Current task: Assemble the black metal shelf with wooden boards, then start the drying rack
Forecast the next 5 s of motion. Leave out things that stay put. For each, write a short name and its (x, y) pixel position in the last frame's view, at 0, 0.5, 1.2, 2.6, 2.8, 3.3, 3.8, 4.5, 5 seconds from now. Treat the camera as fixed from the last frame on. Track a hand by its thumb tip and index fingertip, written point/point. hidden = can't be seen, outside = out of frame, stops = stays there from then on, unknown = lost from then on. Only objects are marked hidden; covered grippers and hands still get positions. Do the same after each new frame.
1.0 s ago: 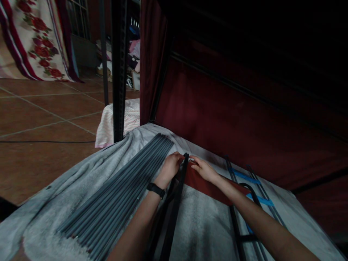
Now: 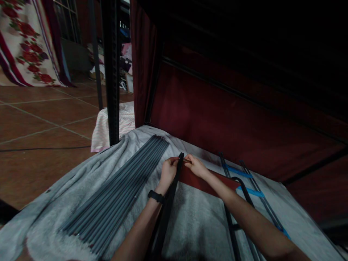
black metal shelf frame with wooden board: (204, 181) (203, 183) (204, 180) (231, 186) (222, 182) (215, 179) (221, 181) stops
small silver screw: hidden hidden hidden (266, 210) (265, 199) (251, 188) (244, 183) (243, 184) hidden
left hand: (177, 161)/(181, 159) (157, 172)/(161, 167) (155, 186)/(157, 186) (247, 198)/(245, 197) (235, 182)/(237, 179) (232, 183)/(239, 177) (237, 187)/(243, 187) (236, 185)/(242, 184) (240, 186)/(239, 184)
right hand: (186, 165)/(185, 162) (185, 165)/(182, 161) (203, 176)/(199, 163) (277, 213)/(264, 210) (275, 203)/(266, 200) (255, 187)/(250, 189) (247, 182)/(246, 186) (244, 183)/(244, 186) (241, 184)/(239, 184)

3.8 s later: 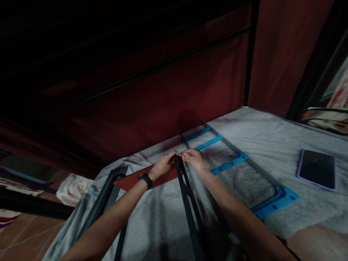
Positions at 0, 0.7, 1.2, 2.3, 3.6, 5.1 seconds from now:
left hand: (174, 164)/(180, 159) (173, 163)/(180, 156) (175, 162)/(174, 161) (175, 164)/(174, 163) (175, 163)/(179, 157) (175, 163)/(179, 156)
right hand: (182, 152)/(184, 155) (180, 155)/(182, 157) (179, 156)/(178, 158) (180, 155)/(180, 162) (179, 156)/(181, 161) (179, 154)/(182, 160)

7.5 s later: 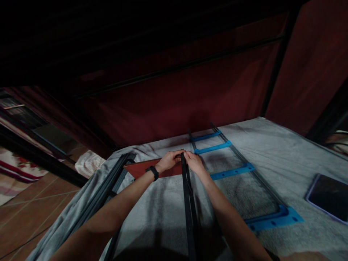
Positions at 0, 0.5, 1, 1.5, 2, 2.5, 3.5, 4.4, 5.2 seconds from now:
left hand: (180, 159)/(186, 153) (180, 159)/(186, 153) (180, 159)/(186, 152) (180, 159)/(187, 153) (181, 161)/(187, 155) (180, 160)/(185, 158) (176, 159)/(182, 157) stops
right hand: (185, 154)/(184, 158) (185, 154)/(184, 159) (185, 154)/(184, 159) (185, 155)/(184, 158) (190, 163)/(188, 165) (189, 171)/(189, 172) (184, 163)/(187, 171) (185, 167)/(185, 172) (186, 168)/(186, 172)

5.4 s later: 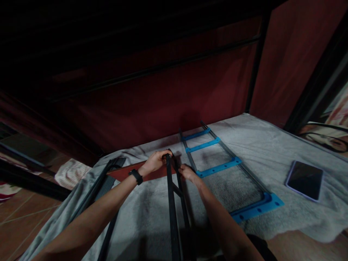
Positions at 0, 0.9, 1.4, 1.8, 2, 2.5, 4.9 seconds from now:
black metal shelf frame with wooden board: (141, 172) (142, 172) (142, 172) (142, 173) (144, 173) (145, 173) (133, 188)
left hand: (166, 161)/(172, 158) (167, 160)/(173, 158) (165, 161)/(173, 158) (169, 162)/(174, 160) (171, 163)/(176, 161) (171, 165)/(176, 152) unknown

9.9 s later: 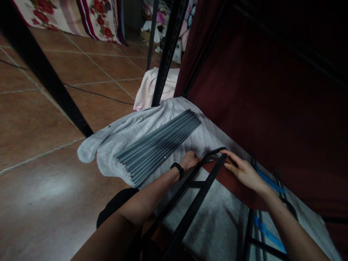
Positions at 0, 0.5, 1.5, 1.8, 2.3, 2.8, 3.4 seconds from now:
left hand: (201, 160)/(200, 162) (200, 162)/(200, 163) (199, 163)/(200, 163) (200, 162)/(201, 163) (200, 162)/(201, 163) (197, 164)/(201, 164) (219, 152)/(217, 156)

